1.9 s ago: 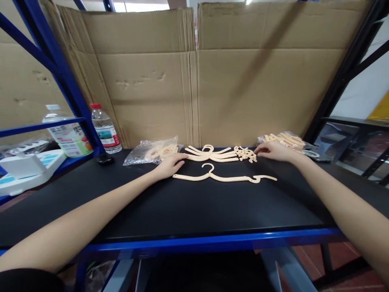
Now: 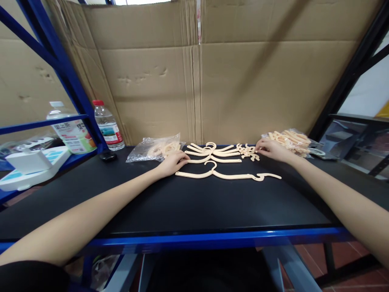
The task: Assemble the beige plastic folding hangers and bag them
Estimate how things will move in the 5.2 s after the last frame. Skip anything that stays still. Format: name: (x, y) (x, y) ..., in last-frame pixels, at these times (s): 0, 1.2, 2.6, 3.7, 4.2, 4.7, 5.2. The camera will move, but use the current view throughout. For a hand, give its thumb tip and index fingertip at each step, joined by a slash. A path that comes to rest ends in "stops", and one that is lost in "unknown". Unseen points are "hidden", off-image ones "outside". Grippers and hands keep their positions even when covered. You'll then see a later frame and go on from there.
beige plastic hanger body: (211, 157) (215, 144) (215, 148) (211, 143) (214, 173) stops
beige hanger end piece: (259, 149) (249, 135) (255, 150) (257, 144) (261, 152) (266, 179) hidden
left hand: (188, 161)/(190, 162) (192, 158)/(185, 159) (190, 159)/(182, 159) (187, 156)/(181, 156) (187, 169)/(185, 171) (188, 176)/(186, 178) (205, 184)/(207, 169)
right hand: (257, 151)/(255, 153) (248, 151)/(249, 144) (249, 157)/(252, 157) (245, 152)/(248, 151) (259, 153)/(260, 152) (268, 178)/(270, 177) (232, 178)/(228, 162)

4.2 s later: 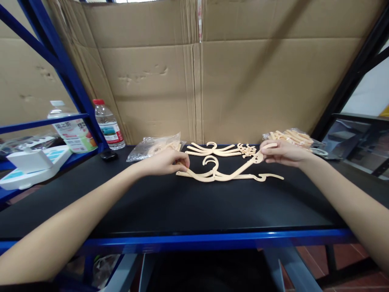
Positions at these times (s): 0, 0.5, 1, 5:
beige hanger end piece: (263, 152) (267, 179) hidden (257, 169)
left hand: (188, 169)/(185, 171) (188, 175)/(186, 178) (206, 185)/(208, 169) unknown
right hand: (260, 153)/(261, 152) (269, 178)/(271, 177) (233, 179)/(229, 162) (260, 135)/(256, 136)

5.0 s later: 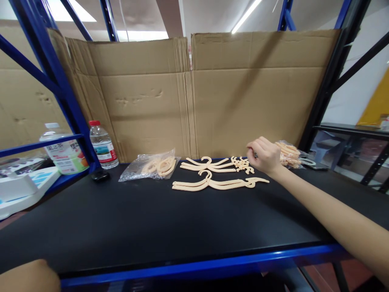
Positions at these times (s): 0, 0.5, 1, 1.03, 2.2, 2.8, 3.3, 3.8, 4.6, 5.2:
beige plastic hanger body: (207, 166) (207, 166) (207, 166) (207, 166) (204, 152) (204, 173) (206, 174) (204, 174) (206, 179) (206, 178)
beige hanger end piece: hidden hidden hidden hidden (247, 168) (257, 163) (259, 157) (247, 163) (242, 167) (242, 167)
right hand: (252, 150)/(248, 151) (253, 149)/(250, 149) (251, 164)/(254, 168) (250, 165)/(254, 169) (244, 169)/(251, 172) (261, 162)/(265, 166) (266, 159)/(262, 157) (244, 179)/(245, 172) (241, 179)/(244, 179) (239, 180)/(243, 178)

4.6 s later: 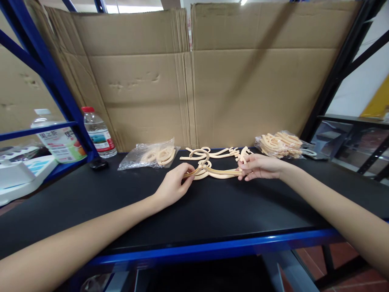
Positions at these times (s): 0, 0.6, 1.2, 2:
beige plastic hanger body: (205, 168) (206, 167) (202, 159) (201, 159)
beige hanger end piece: (243, 156) (242, 156) (245, 152) (252, 166)
right hand: (240, 168)/(244, 168) (239, 169)/(243, 167) (236, 167)/(241, 162) (260, 164)/(251, 157)

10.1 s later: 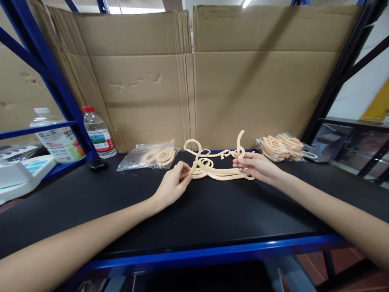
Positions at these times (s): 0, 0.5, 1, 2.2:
beige hanger end piece: (240, 146) (248, 155) (245, 158) (246, 164)
right hand: (237, 160)/(236, 155) (239, 165)/(240, 164) (234, 168)/(239, 170) (249, 163)/(246, 162)

